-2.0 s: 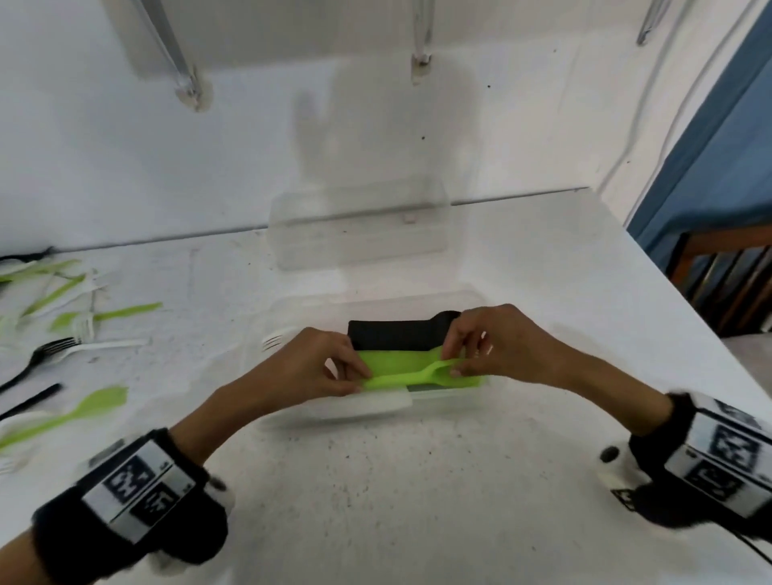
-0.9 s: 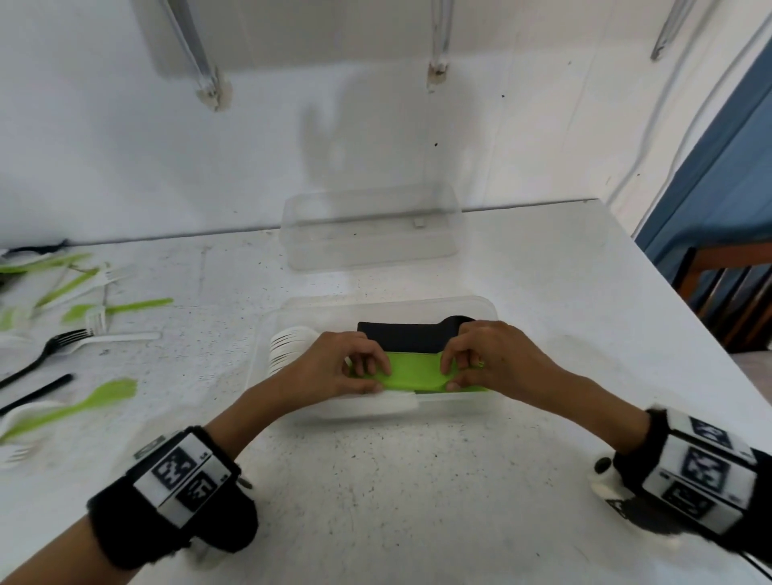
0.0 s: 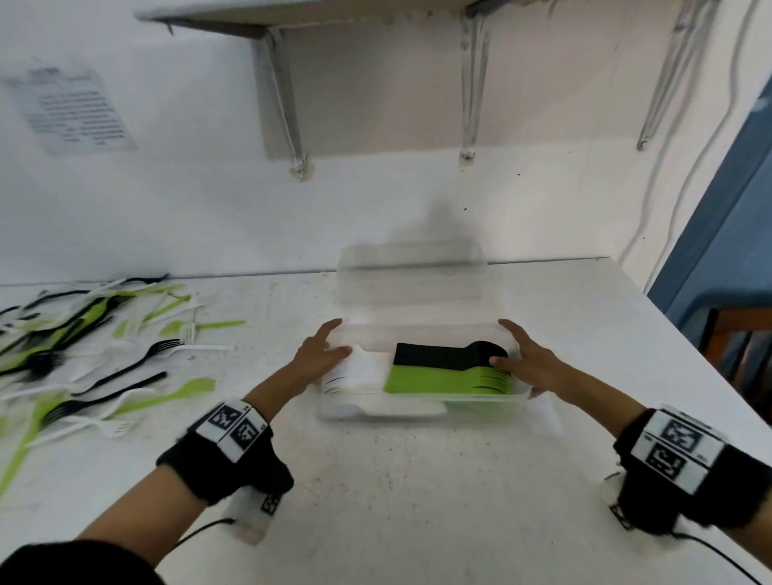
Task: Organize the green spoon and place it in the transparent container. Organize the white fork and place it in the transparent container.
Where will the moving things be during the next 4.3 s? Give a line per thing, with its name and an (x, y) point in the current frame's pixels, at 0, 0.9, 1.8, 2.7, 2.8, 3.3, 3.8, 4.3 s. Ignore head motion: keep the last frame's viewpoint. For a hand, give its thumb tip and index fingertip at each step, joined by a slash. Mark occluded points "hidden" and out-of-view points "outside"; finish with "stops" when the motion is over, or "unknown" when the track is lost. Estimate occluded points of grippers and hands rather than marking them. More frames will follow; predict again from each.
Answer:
clear container with stacked cutlery: (422, 370) (414, 339) (411, 330) stops
empty clear container: (410, 271) (410, 271) (412, 269) (409, 243) (410, 250) (405, 373) (407, 480) (408, 478)
left hand: (351, 344)/(342, 319) (334, 298)/(340, 298) (352, 258)/(339, 253) (329, 237)/(333, 238) (324, 242)/(330, 246) (281, 366)/(291, 351) (263, 468)/(279, 442) (266, 463)/(275, 446)
right hand: (490, 355)/(500, 321) (484, 306)/(494, 285) (474, 255)/(482, 252) (491, 234)/(493, 225) (497, 236)/(500, 226) (528, 357)/(526, 330) (538, 481)/(542, 440) (524, 474)/(539, 435)

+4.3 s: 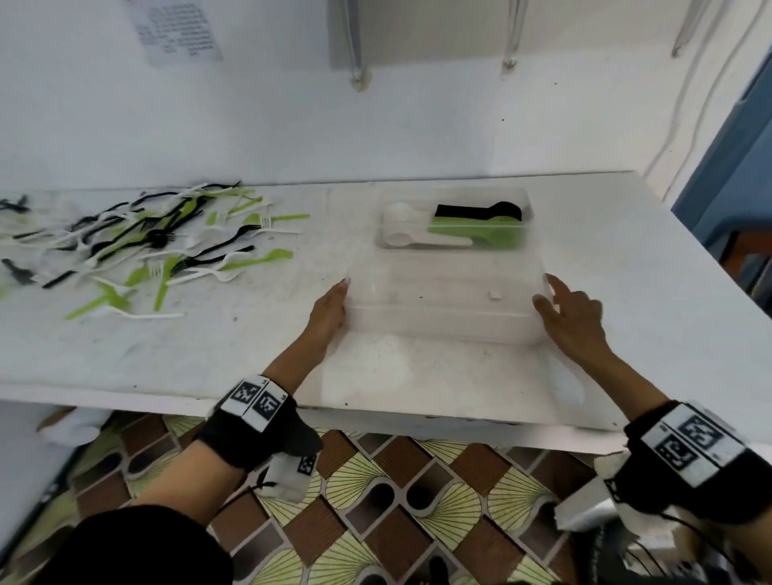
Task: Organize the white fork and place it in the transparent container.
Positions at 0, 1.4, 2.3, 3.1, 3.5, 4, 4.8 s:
bunch of white plastic forks: hidden (112, 288) (109, 273) (132, 229) (161, 257) (172, 258) (146, 211)
bunch of white plastic forks: hidden (203, 268) (191, 204) (231, 248) (208, 209) (219, 218) (249, 231)
left hand: (348, 278)/(349, 279) (109, 288)/(113, 282) (97, 241)/(102, 240) (147, 242)/(153, 232) (160, 270)/(175, 257) (167, 278)/(186, 259) (157, 200)/(164, 198)
right hand: (532, 294)/(547, 277) (214, 279)/(222, 267) (182, 162)/(175, 160) (230, 248)/(234, 246) (206, 190)/(211, 191) (217, 204)/(215, 203) (240, 200)/(235, 204)

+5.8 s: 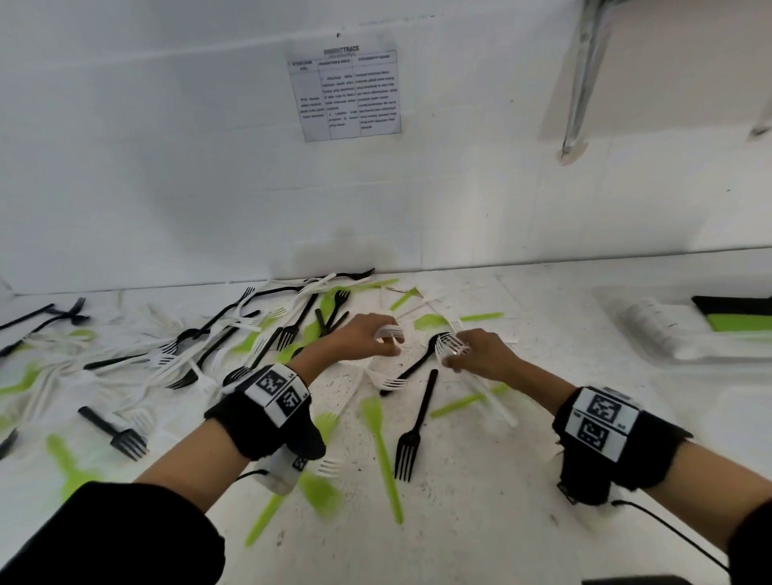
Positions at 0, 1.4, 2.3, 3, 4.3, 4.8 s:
bunch of white plastic forks: (386, 337) (386, 312) (393, 279) (440, 294) (338, 336) (361, 366)
bunch of white plastic forks: (474, 376) (462, 339) (465, 319) (546, 259) (360, 300) (434, 246)
left hand: (399, 350)/(400, 342) (386, 307)/(399, 316) (394, 274)/(400, 279) (444, 304)/(443, 296) (359, 349)/(337, 349) (371, 369)/(364, 353)
right hand: (441, 360)/(452, 360) (462, 350)/(464, 328) (455, 332)/(471, 308) (517, 247)/(528, 241) (358, 305)/(351, 293) (404, 245)/(407, 225)

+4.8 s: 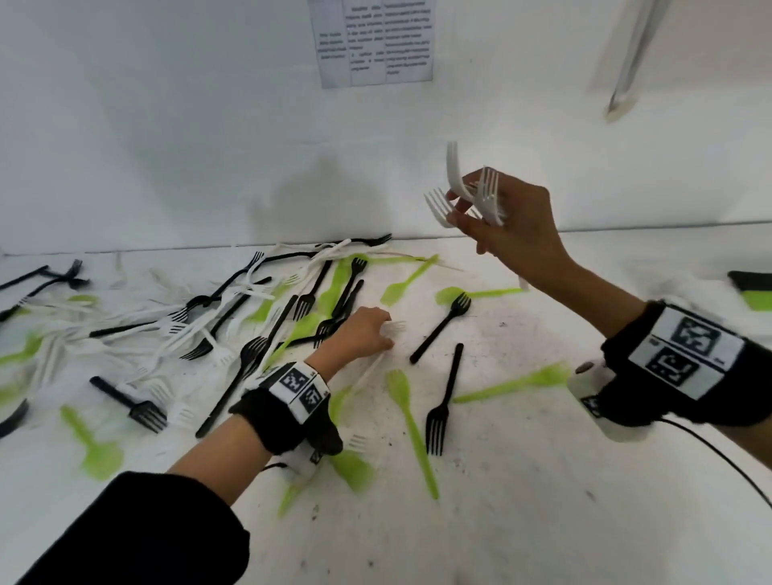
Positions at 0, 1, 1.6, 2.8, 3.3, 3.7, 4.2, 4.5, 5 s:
bunch of white plastic forks: (384, 338) outside outside outside outside outside outside outside (560, 498)
bunch of white plastic forks: (485, 215) outside outside outside outside outside outside outside outside
left hand: (395, 342)/(385, 324) (646, 441)/(669, 474) (627, 505)/(634, 497) (663, 509)/(642, 496) (646, 522)/(647, 499) (626, 515)/(645, 495) (656, 479)/(638, 491) (639, 485)/(647, 492) (553, 401)/(569, 396)
right hand: (450, 213)/(455, 190) (703, 525)/(749, 556) (700, 539)/(707, 571) (697, 549)/(697, 567) (696, 552)/(677, 557) (697, 533)/(697, 542) (679, 552)/(669, 531) (681, 548)/(662, 526) (693, 522)/(677, 516)

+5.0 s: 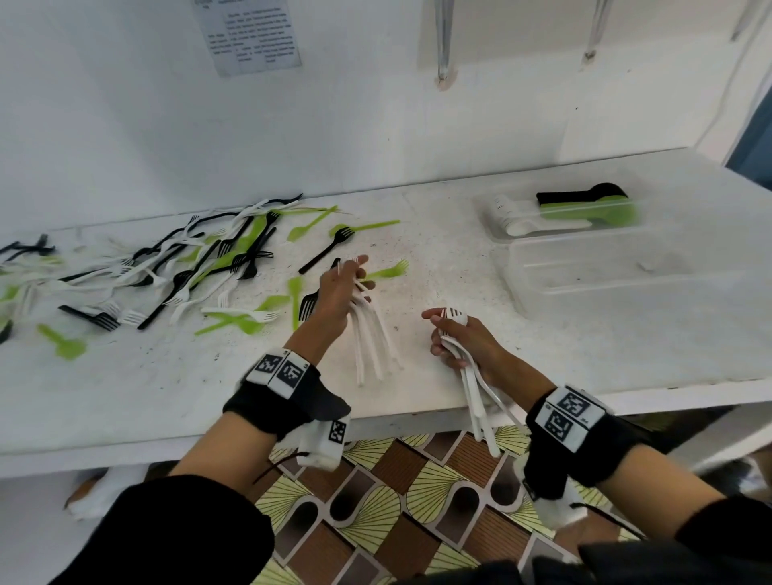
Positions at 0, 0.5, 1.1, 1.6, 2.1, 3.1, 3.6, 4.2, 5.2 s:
bunch of white plastic forks: (365, 323) (394, 380) (403, 373) (390, 348) (390, 311) (402, 372) (395, 370) (398, 362) (390, 373)
bunch of white plastic forks: (470, 380) (471, 380) (475, 379) (472, 372) (481, 372) (450, 367) (444, 361) (437, 351) (456, 375)
left hand: (355, 261)/(368, 260) (443, 322)/(437, 329) (457, 305)/(446, 324) (396, 292)/(408, 294) (367, 264)/(376, 270) (442, 317)/(437, 318) (429, 323)/(428, 321) (392, 305)/(403, 309) (409, 315)/(415, 323)
right hand: (432, 319)/(423, 317) (454, 289)/(429, 319) (459, 285)/(421, 319) (442, 294)/(423, 326) (448, 297)/(424, 320) (456, 277)/(443, 303) (448, 275)/(445, 302) (448, 328)/(448, 301) (437, 305)/(446, 311)

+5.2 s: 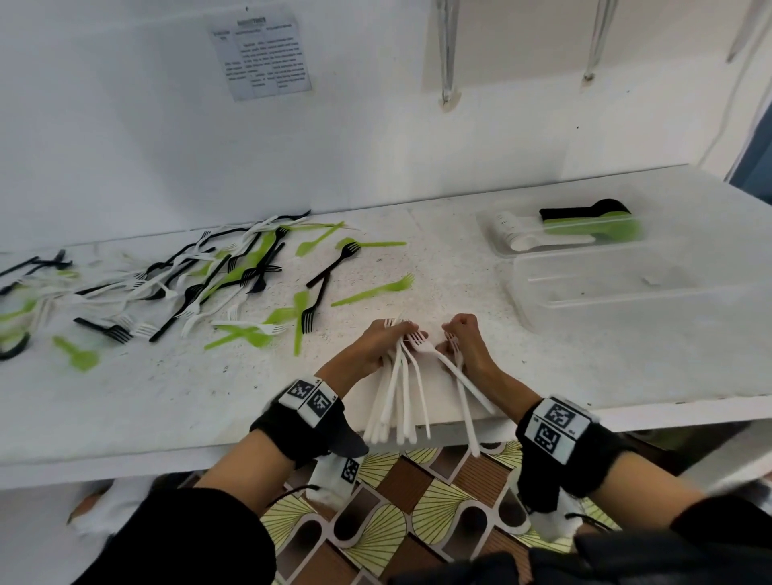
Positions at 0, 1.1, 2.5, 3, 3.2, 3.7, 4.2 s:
bunch of white plastic forks: (396, 386) (405, 386) (397, 381) (409, 387) (411, 387) stops
left hand: (415, 328)/(421, 336) (409, 324)/(407, 333) (384, 307)/(388, 319) (409, 323)/(404, 329) (413, 320)/(402, 322) (411, 317)/(411, 323) (400, 307)/(398, 314)
right hand: (442, 319)/(452, 325) (412, 345)/(417, 345) (450, 337)/(452, 336) (405, 362)/(414, 375) (395, 385)/(403, 372) (408, 379)/(411, 372) (413, 357)/(400, 372)

